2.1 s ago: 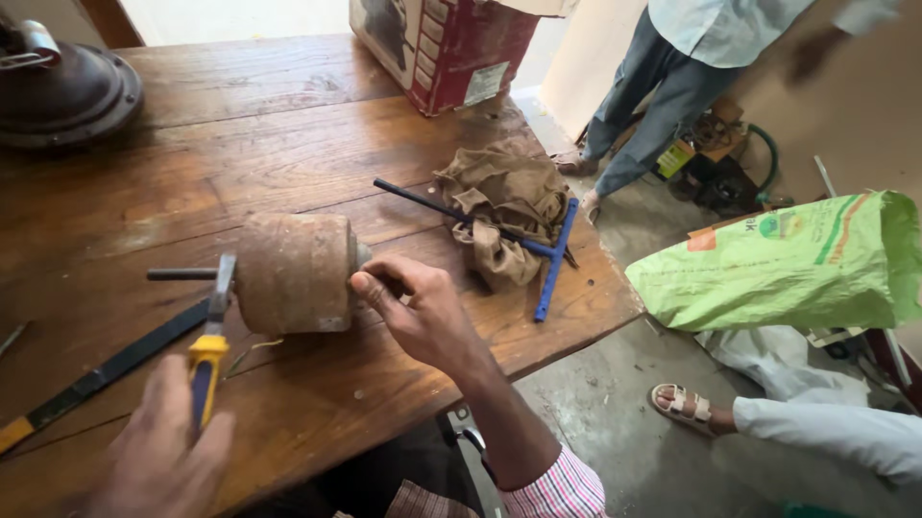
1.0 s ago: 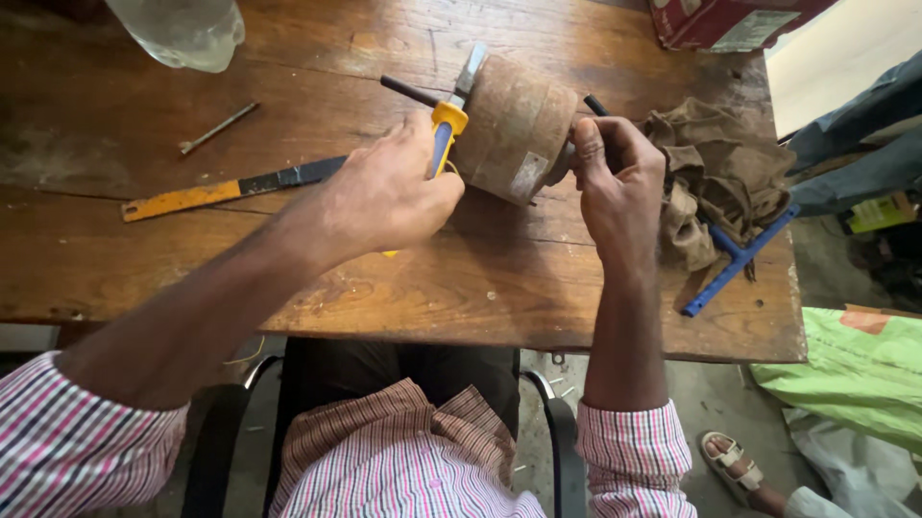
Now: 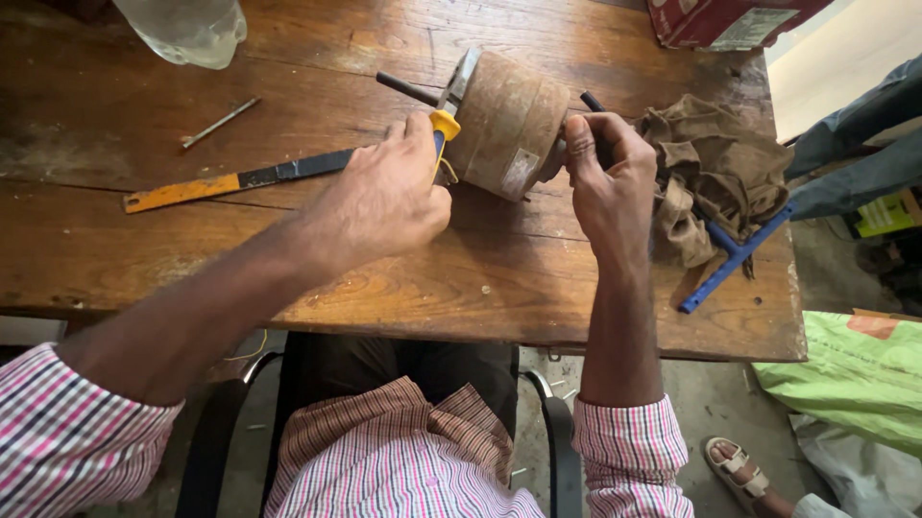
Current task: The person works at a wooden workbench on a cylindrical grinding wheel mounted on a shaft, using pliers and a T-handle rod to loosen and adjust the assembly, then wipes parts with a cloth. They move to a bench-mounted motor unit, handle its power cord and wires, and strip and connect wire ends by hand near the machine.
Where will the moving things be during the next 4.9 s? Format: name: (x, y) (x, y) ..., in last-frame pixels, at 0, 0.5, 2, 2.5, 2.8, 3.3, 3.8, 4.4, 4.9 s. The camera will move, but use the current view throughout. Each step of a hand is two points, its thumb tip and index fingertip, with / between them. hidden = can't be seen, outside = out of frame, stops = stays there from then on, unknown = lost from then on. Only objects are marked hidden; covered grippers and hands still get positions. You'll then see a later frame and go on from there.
rusty cylindrical motor with shaft: (507, 125) (508, 127) (503, 146) (498, 116) stops
yellow-handled pliers: (445, 122) (443, 120) hidden hidden hidden (412, 94) (428, 91) stops
blue T-handle socket wrench: (705, 220) (705, 220) (705, 220) (705, 220) (705, 220) (705, 220) (703, 216) (798, 225) (755, 235)
right hand: (569, 119)/(562, 131) (571, 117)/(562, 131) (551, 147)/(557, 118) (632, 165)/(668, 151) (635, 178)/(663, 192) (728, 164)/(748, 171) (750, 235)/(747, 247) (903, 266)/(834, 258) (883, 254)/(809, 261)

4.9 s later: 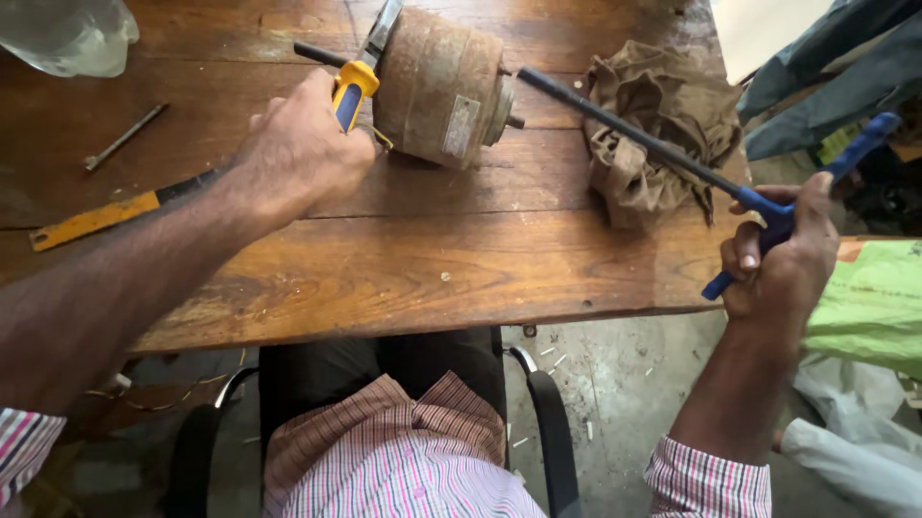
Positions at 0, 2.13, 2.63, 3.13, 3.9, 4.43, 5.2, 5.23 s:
rusty cylindrical motor with shaft: (439, 89) (439, 89) (439, 89) (439, 75) (414, 61) (408, 76) (401, 86) (404, 86)
yellow-handled pliers: (360, 76) hidden hidden (364, 56) (321, 40) (330, 61) (314, 97) (319, 98)
blue T-handle socket wrench: (716, 181) (670, 153) (676, 149) (706, 147) (689, 143) (677, 159) (665, 179) (665, 178)
right hand: (841, 182)/(771, 200) (801, 145)/(741, 165) (807, 148)/(746, 166) (830, 148)/(777, 177) (800, 146)/(743, 175) (784, 149)/(739, 183) (765, 174)/(731, 206) (766, 176)/(731, 208)

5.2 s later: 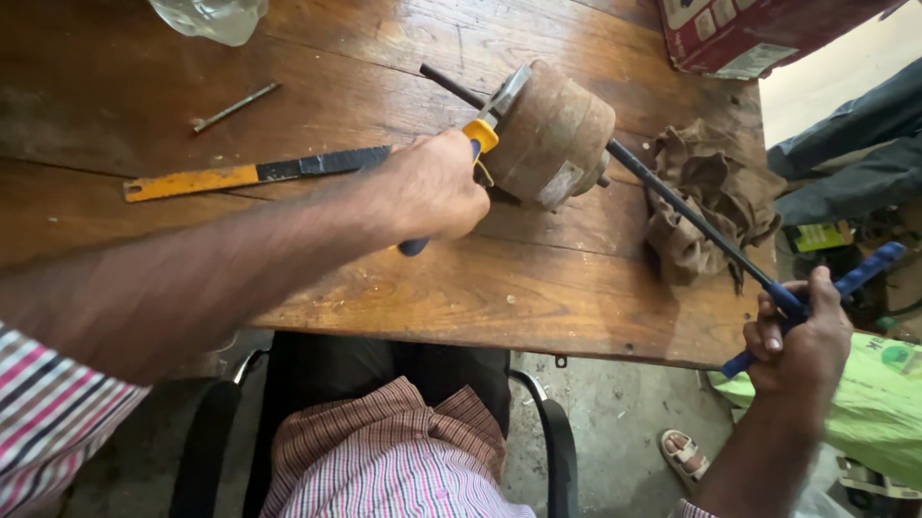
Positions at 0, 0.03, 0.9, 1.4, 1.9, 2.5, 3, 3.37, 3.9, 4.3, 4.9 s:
yellow-handled pliers: (481, 132) (484, 133) (426, 70) (432, 64) (442, 51) (464, 160) (373, 33) (337, 104) (334, 107) (352, 99) (437, 101)
blue T-handle socket wrench: (735, 255) (736, 254) (746, 282) (747, 278) (749, 271) (770, 262) (768, 265) (792, 265) (674, 169) (656, 159) (656, 159)
left hand: (456, 193)/(447, 190) (456, 191)/(447, 184) (356, 39)/(446, 18) (357, 26)/(441, 9) (401, 3)/outside (428, 116)/(416, 98) (338, 54)/(309, 15) (324, 143)/(265, 126) (321, 147)/(259, 92) (356, 133)/(307, 82) (451, 123)/(444, 101)
right hand: (831, 272)/(794, 292) (831, 273)/(794, 293) (829, 282)/(792, 303) (832, 283)/(792, 302) (832, 277)/(790, 297) (851, 279)/(805, 306) (863, 292)/(821, 311) (853, 303)/(811, 306) (714, 200)/(677, 199) (745, 222)/(757, 201) (781, 245)/(794, 230)

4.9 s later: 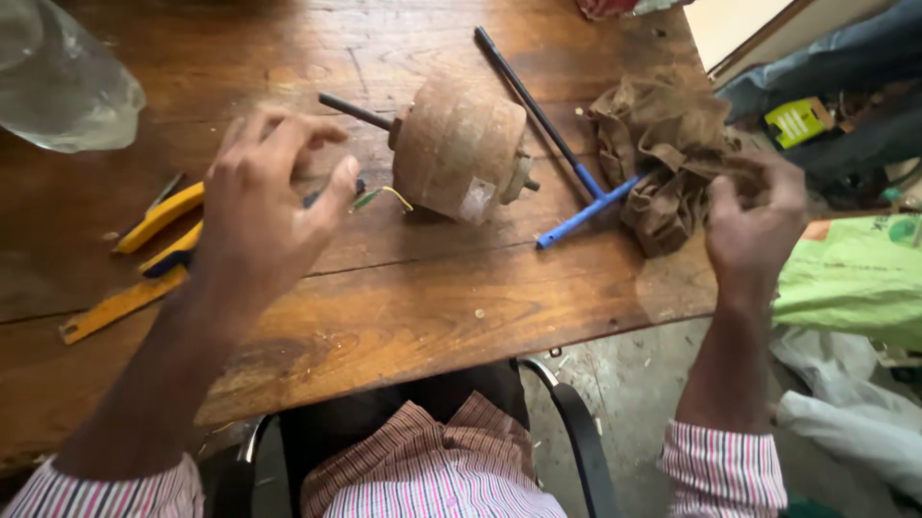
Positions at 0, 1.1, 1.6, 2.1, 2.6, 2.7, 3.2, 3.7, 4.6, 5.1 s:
brown cloth rag: (663, 151) (663, 151) (663, 151) (663, 151) (663, 151) (663, 151) (663, 151) (663, 151) (663, 151) (683, 155)
left hand: (343, 166)/(331, 145) (380, 103)/(371, 93) (412, 109)/(410, 98) (421, 117)/(421, 101) (409, 111)/(410, 99) (412, 108)/(415, 99) (403, 107)/(408, 100) (410, 115)/(410, 108) (321, 217)/(295, 204) (488, 350)/(478, 337)
right hand: (729, 181)/(737, 163) (650, 205)/(662, 189) (567, 169)/(569, 156) (537, 167)/(540, 155) (533, 163)/(540, 150) (531, 166)/(534, 155) (530, 163)/(534, 160) (538, 160)/(539, 156) (557, 180)/(556, 159) (740, 139)/(743, 121)

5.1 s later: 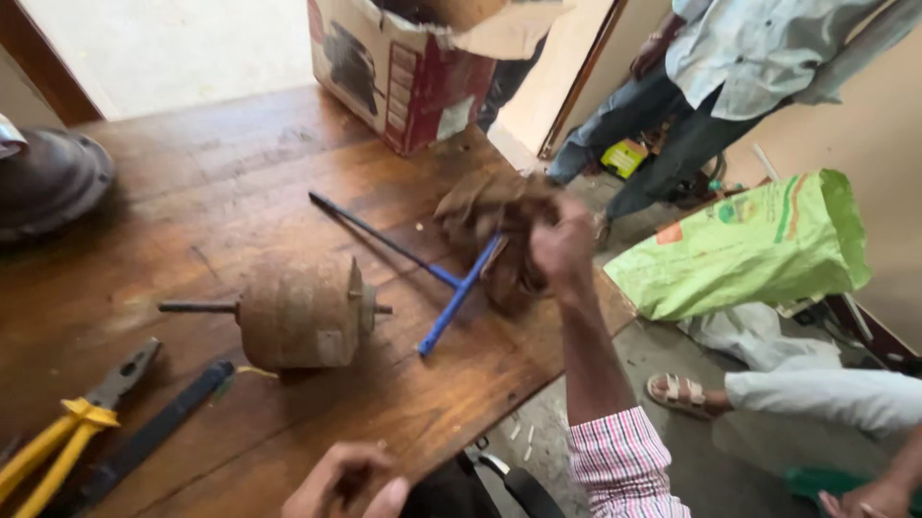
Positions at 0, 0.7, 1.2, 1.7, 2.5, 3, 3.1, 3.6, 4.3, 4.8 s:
brown cloth rag: (501, 230) (513, 318) (488, 314) (461, 360) (425, 420) (585, 252) (620, 269) (579, 276) (485, 336) (424, 434)
left hand: (397, 475)/(382, 466) (534, 354)/(544, 323) (541, 285)/(508, 218) (543, 487)/(537, 422) (445, 277)/(441, 265) (431, 302)/(422, 287) (438, 325)/(430, 308) (472, 346)/(462, 311) (397, 328)/(469, 293) (412, 356)/(421, 328)
right hand: (535, 205)/(531, 191) (516, 340)/(541, 298) (516, 348)/(518, 301) unknown

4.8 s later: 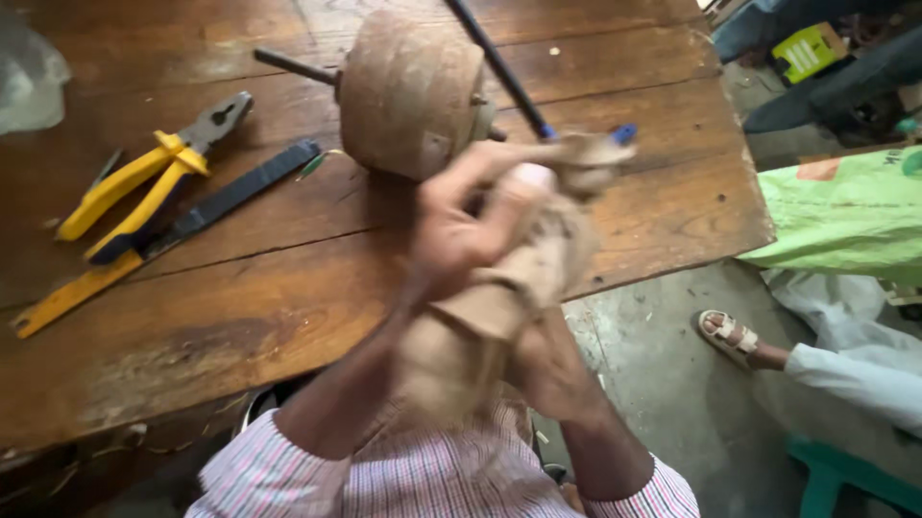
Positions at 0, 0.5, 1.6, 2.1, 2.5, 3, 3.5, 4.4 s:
brown cloth rag: (504, 288) (544, 245) (424, 285) (429, 289) (423, 279) (421, 298) (517, 243) (10, 175)
left hand: (528, 197)/(543, 169) (533, 284)/(530, 226) (450, 335)/(424, 261) (458, 330)/(428, 261) (444, 325)/(421, 252) (434, 333)/(402, 276) (505, 395)/(454, 272) (281, 93)/(265, 52)
right hand: (487, 333)/(497, 255) (572, 279)/(610, 231) unknown

